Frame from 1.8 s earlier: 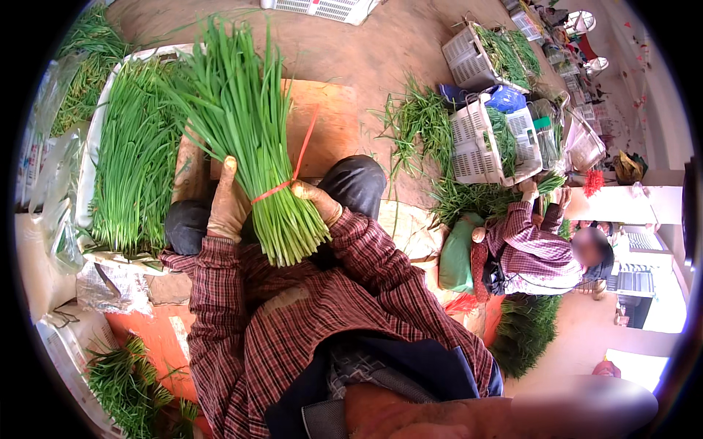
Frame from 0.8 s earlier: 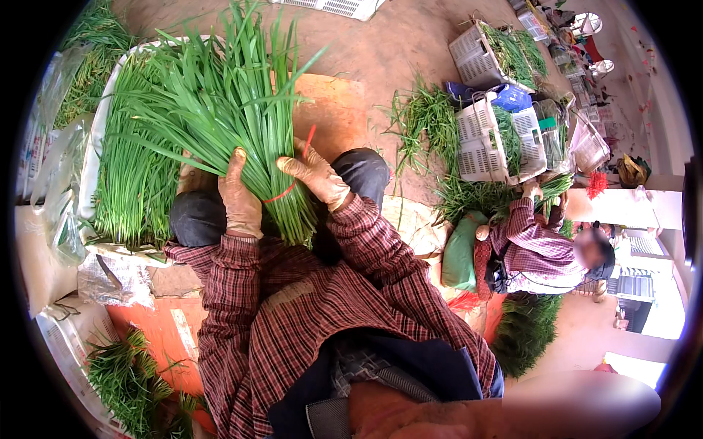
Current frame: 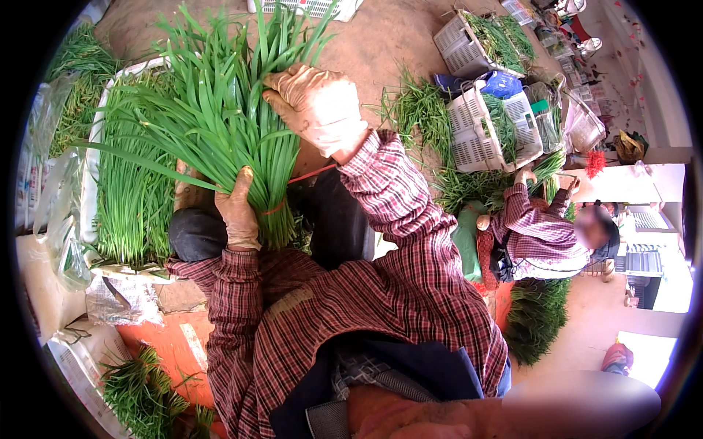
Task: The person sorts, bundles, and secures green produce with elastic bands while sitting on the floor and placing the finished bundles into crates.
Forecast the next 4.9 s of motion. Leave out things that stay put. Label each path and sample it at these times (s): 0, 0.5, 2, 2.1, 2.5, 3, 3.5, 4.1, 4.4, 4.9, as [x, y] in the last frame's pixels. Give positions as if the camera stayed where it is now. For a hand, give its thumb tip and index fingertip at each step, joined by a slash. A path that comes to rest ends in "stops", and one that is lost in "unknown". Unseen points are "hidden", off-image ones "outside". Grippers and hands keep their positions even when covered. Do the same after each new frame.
chive bundle tied with red band: [233, 132] [240, 127] [246, 130] [246, 130] [264, 128] [272, 139] [248, 129] [241, 138] stops
left hand: [244, 170]/[239, 160] [254, 170]/[247, 160] [260, 173]/[252, 162] [259, 173]/[252, 163] [273, 176]/[265, 165] [280, 180]/[274, 169] [255, 172]/[250, 163] stops
right hand: [273, 97]/[276, 81] [328, 75]/[305, 88] [283, 90]/[279, 68] [280, 89]/[276, 69] [309, 52]/[307, 46] [217, 60]/[223, 54] [328, 55]/[313, 43] [263, 99]/[264, 92] [267, 106]/[264, 93] [246, 125]/[243, 121]

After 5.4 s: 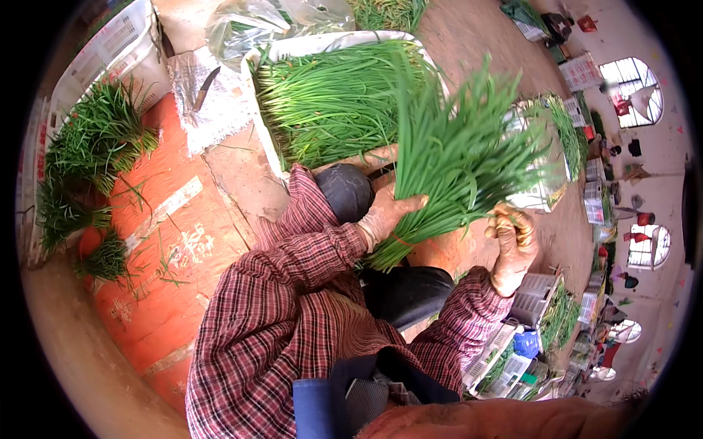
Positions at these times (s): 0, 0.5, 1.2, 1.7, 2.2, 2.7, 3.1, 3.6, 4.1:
chive bundle tied with red band: [450, 170] [179, 99] [124, 87] [155, 75] [155, 75] hidden hidden hidden hidden
single red tie string: hidden hidden hidden hidden hidden hidden hidden [364, 320] [380, 326]
left hand: [426, 198]/[426, 186] [199, 116]/[195, 113] [133, 102]/[120, 109] [140, 124]/[133, 132] [210, 97]/[211, 86] [343, 118]/[344, 109] [348, 110]/[351, 100] [354, 116]/[357, 107] [354, 119]/[355, 108]
right hand: [507, 223]/[509, 210] [435, 199]/[432, 189] [398, 201]/[395, 196] [398, 213]/[395, 208] [384, 250]/[385, 239] [423, 307]/[423, 306] [345, 306]/[338, 310] [356, 316]/[350, 321] [370, 329]/[371, 325]

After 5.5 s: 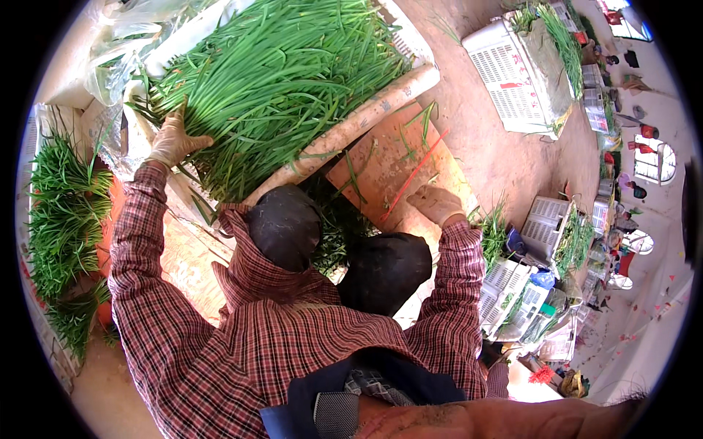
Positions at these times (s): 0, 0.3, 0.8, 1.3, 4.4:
single red tie string: [413, 178] [416, 183] [424, 196] stops
loose handful of chives: [244, 86] [244, 79] [241, 88] [223, 114] [344, 202]
left hand: [207, 142]/[183, 93] [206, 141]/[189, 97] [206, 147]/[201, 119] [163, 142]/[157, 100] [317, 166]/[334, 104]
right hand: [408, 196]/[415, 194] [333, 132]/[345, 120] [238, 135]/[212, 101] [235, 124]/[229, 97] [357, 294]/[360, 290]

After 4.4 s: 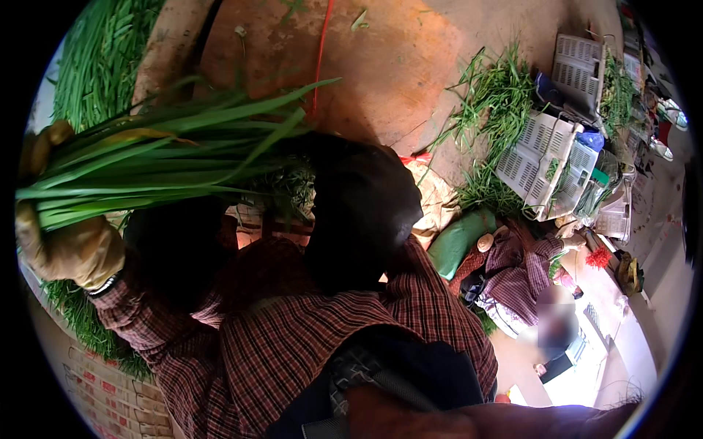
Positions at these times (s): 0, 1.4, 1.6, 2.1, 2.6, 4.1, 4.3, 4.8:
loose handful of chives: [143, 165] [260, 156] [246, 162] [267, 128] [217, 165] [223, 166] [229, 161] [233, 236]
right hand: [359, 192]/[363, 185] [252, 183]/[259, 146] [247, 207]/[248, 155] [260, 163]/[276, 146] [263, 212]/[267, 185] unknown

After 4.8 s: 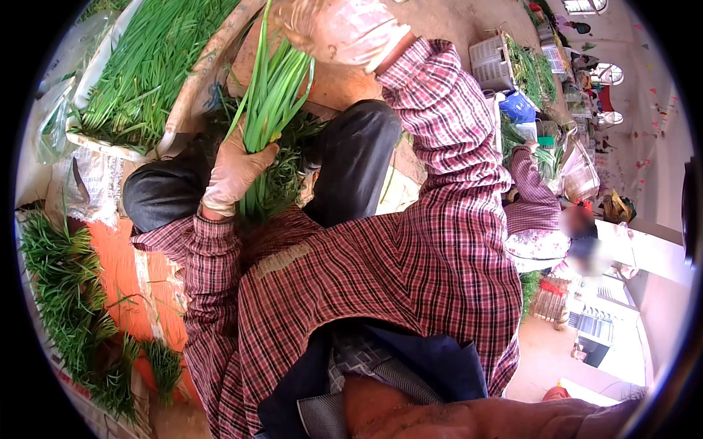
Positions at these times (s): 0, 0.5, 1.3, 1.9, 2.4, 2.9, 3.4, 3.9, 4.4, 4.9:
loose handful of chives: [266, 115] [256, 106] [263, 110] [259, 114] [258, 115] [270, 114] [265, 117] [255, 128] [256, 120] [244, 120]
left hand: [273, 145]/[271, 121] [269, 144]/[270, 127] [271, 154]/[278, 137] [261, 166]/[268, 147] [259, 167]/[267, 149] [264, 167]/[272, 150] [267, 166]/[274, 151] [262, 165]/[272, 149] [254, 158]/[276, 149] [235, 153]/[270, 152]
right hand: [298, 12]/outside outside [284, 73]/[279, 48] outside outside outside/[315, 0] [293, 72]/[285, 58] [272, 98]/[271, 84] [270, 66]/[262, 52] [286, 83]/[281, 67]

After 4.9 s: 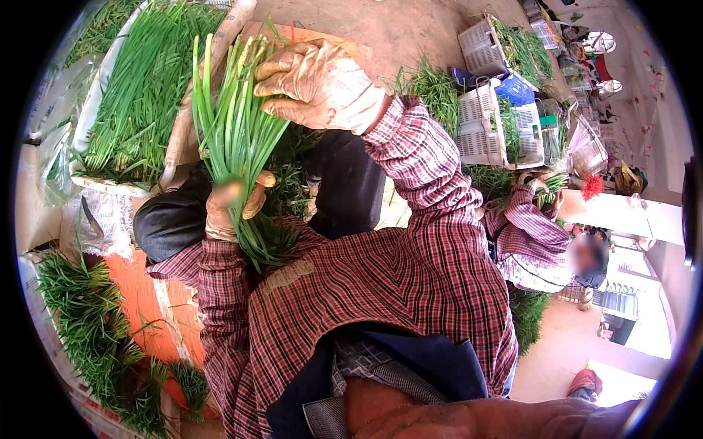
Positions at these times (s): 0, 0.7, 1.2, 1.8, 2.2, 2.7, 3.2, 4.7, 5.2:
left hand: [231, 181]/[265, 175] [221, 190]/[262, 189] [216, 192]/[256, 198] [224, 191]/[260, 198] [226, 177]/[243, 160] [235, 177]/[264, 168] [225, 168]/[250, 152] [233, 179]/[250, 166] [243, 183]/[257, 163]
right hand: [268, 108]/[262, 92] [260, 99]/[260, 66] [258, 97]/[254, 86] [255, 96]/[252, 80] [266, 76]/[259, 70] [313, 28]/[302, 29] [402, 19]/[385, 16] [281, 73]/[288, 62] [301, 55]/[306, 57]

